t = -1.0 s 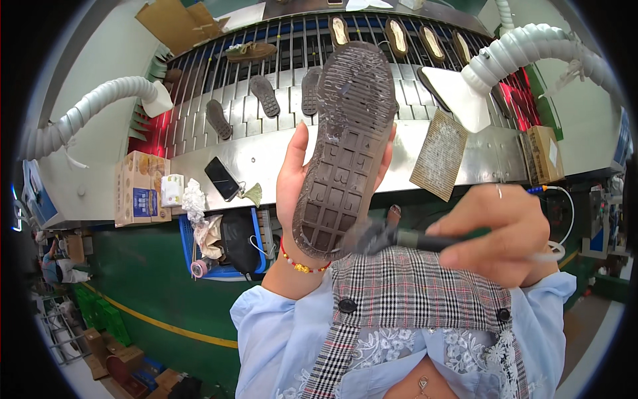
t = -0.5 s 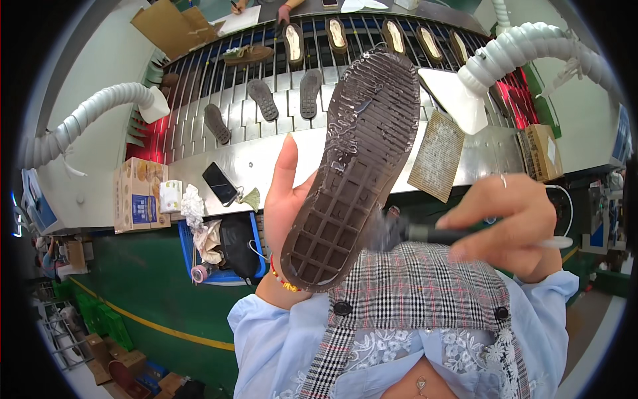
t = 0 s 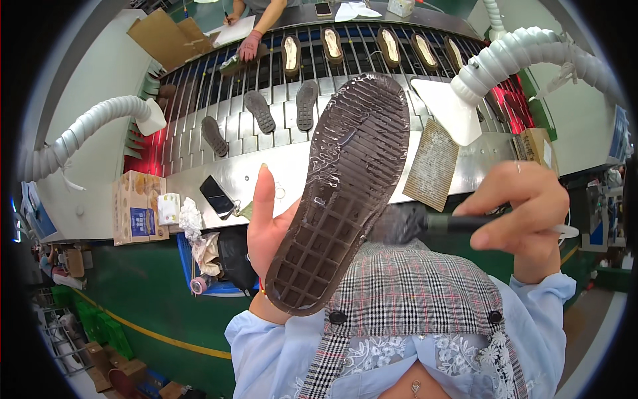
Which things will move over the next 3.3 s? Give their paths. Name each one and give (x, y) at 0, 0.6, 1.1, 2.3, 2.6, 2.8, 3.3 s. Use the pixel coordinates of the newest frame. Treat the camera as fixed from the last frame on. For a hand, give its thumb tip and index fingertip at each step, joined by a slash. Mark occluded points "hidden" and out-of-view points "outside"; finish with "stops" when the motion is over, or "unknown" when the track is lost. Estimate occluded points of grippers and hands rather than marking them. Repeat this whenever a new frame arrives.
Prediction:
dark gray rubber shoe sole: (339, 195) (314, 130) (187, 150) (217, 143) stops
black glue brush with hose: (449, 223) (465, 129) (389, 138) (430, 207) (460, 194) (490, 241) (487, 228)
glue-stained cardboard sheet: (432, 166) (432, 166) (432, 166) (430, 163) (435, 163) (447, 156) (458, 153)
left hand: (260, 176)/(344, 164) (281, 147)/(328, 133) (173, 167)/(188, 164) (402, 203)/(407, 177) (403, 201)/(410, 177) (407, 181)/(416, 165) (417, 191)/(419, 188)
right hand: (487, 243)/(476, 230) (492, 127)/(476, 121) (415, 138)/(403, 138) (429, 218)/(432, 205) (463, 199)/(462, 199) (489, 237)/(490, 239) (487, 229)/(485, 231)

